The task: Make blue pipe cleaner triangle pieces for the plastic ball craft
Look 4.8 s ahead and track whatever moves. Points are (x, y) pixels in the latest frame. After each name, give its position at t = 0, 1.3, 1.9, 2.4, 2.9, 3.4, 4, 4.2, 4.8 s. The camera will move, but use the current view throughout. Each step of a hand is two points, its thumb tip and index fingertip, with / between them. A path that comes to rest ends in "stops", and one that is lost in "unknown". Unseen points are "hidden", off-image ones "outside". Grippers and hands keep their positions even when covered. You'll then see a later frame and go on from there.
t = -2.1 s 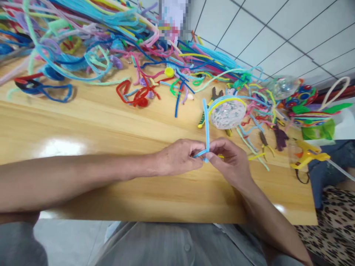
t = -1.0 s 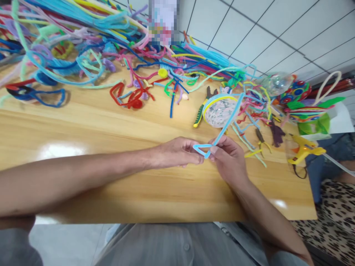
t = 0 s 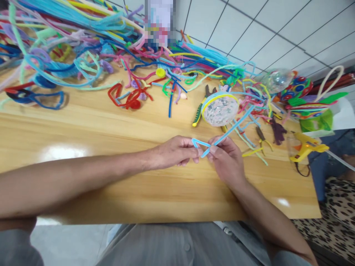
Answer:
left hand: (204, 154)/(200, 158) (202, 160)/(202, 163) (200, 163)/(198, 165) (205, 160)/(201, 160) (206, 141)/(194, 148) (199, 147)/(205, 131) (203, 159)/(206, 152) (203, 156)/(206, 153) (203, 151)/(201, 150)
right hand: (207, 146)/(212, 145) (205, 149)/(210, 148) (205, 150)/(206, 149) (207, 149)/(209, 147) (207, 147)/(209, 146) (208, 147)/(213, 144) (209, 147)/(211, 145) stops

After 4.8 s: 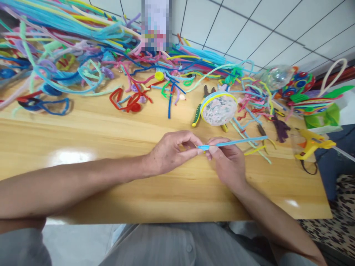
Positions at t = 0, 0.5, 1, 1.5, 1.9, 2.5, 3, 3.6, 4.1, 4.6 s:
left hand: (203, 150)/(201, 149) (205, 152)/(201, 149) (209, 154)/(204, 150) (208, 154)/(204, 151) (207, 153)/(204, 151) (206, 151)/(202, 150) (206, 151)/(202, 149) (206, 148)/(201, 147) (206, 149)/(201, 148) (205, 151)/(200, 148)
right hand: (210, 146)/(210, 146) (202, 151)/(206, 148) (204, 151)/(206, 149) (205, 151)/(205, 151) (205, 151)/(205, 151) (210, 151)/(211, 148) (212, 145)/(212, 146) (215, 146)/(213, 146) (209, 147)/(211, 147) (208, 146)/(209, 144)

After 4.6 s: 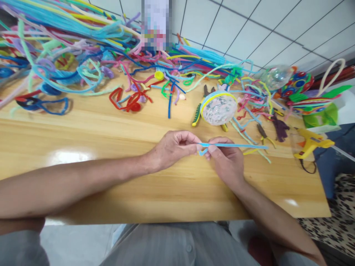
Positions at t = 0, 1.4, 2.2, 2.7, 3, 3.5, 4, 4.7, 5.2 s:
light blue pipe cleaner: (215, 145) (204, 135) (206, 144) (207, 144) (205, 142) (205, 143) (208, 146) (211, 148) (211, 147)
left hand: (206, 151)/(200, 148) (206, 144)/(198, 144) (207, 154)/(198, 151) (205, 154)/(199, 153) (206, 150)/(198, 151) (206, 151)/(199, 151) (205, 154)/(199, 154) (207, 160)/(200, 160) (203, 156)/(197, 158)
right hand: (208, 146)/(209, 144) (200, 153)/(203, 156) (200, 156)/(204, 160) (199, 156)/(203, 160) (201, 155)/(204, 157) (199, 156)/(204, 159) (204, 151)/(205, 152) (207, 148)/(210, 154) (203, 151)/(205, 153)

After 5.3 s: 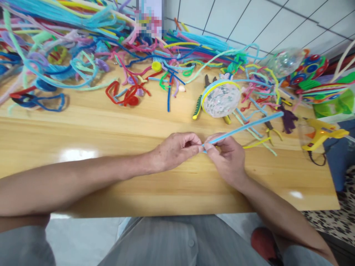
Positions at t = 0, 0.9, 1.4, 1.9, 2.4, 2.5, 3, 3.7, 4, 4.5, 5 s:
light blue pipe cleaner: (215, 141) (217, 141) (208, 139) (206, 135) (200, 132) stops
left hand: (204, 149)/(198, 152) (206, 151)/(197, 153) (204, 147)/(197, 150) (209, 152)/(204, 151) (210, 144)/(197, 140) (210, 145)/(197, 142) (210, 144)/(194, 141) (208, 142)/(194, 141) (206, 140)/(194, 142) (210, 140)/(195, 142) (210, 141)/(196, 141)
right hand: (206, 144)/(207, 146) (208, 143)/(211, 146) (207, 138)/(210, 142) (206, 140)/(205, 143) (204, 143)/(207, 131) (203, 143)/(207, 133) (212, 137)/(211, 137) (218, 137)/(220, 135) (216, 139)/(220, 131) (213, 137)/(216, 135) (205, 142)/(207, 130)

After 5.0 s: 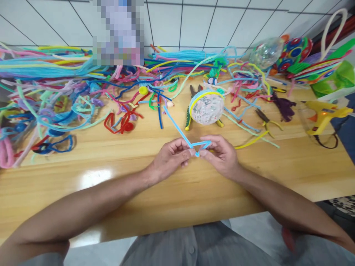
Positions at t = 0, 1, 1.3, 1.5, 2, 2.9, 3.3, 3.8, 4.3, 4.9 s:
left hand: (201, 153)/(191, 153) (198, 153)/(192, 154) (201, 161)/(196, 152) (196, 152)/(195, 148) (193, 157)/(194, 148) (190, 156)/(194, 149) (190, 155)/(193, 150) (190, 158)/(194, 151) (191, 156)/(193, 150) (193, 156)/(194, 150)
right hand: (200, 153)/(199, 140) (195, 162)/(197, 157) (197, 160)/(201, 155) (199, 158)/(201, 155) stops

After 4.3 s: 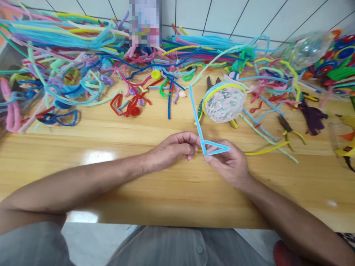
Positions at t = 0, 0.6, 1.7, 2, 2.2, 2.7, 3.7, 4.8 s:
light blue pipe cleaner: (202, 141) (203, 142) (201, 148) (200, 147) (201, 146) (201, 145) (203, 144) (203, 149)
left hand: (197, 153)/(199, 147) (199, 153)/(200, 147) (203, 153)/(199, 160) (199, 149)/(200, 157) (199, 148)/(200, 156) (200, 152)/(198, 157) (199, 150)/(197, 157) (198, 143)/(197, 149)
right hand: (203, 155)/(205, 154) (204, 155)/(205, 154) (206, 150)/(207, 149) (205, 150)/(208, 148) (206, 148)/(209, 147) (206, 148)/(208, 147) (204, 139)/(210, 138) (205, 156)/(203, 157)

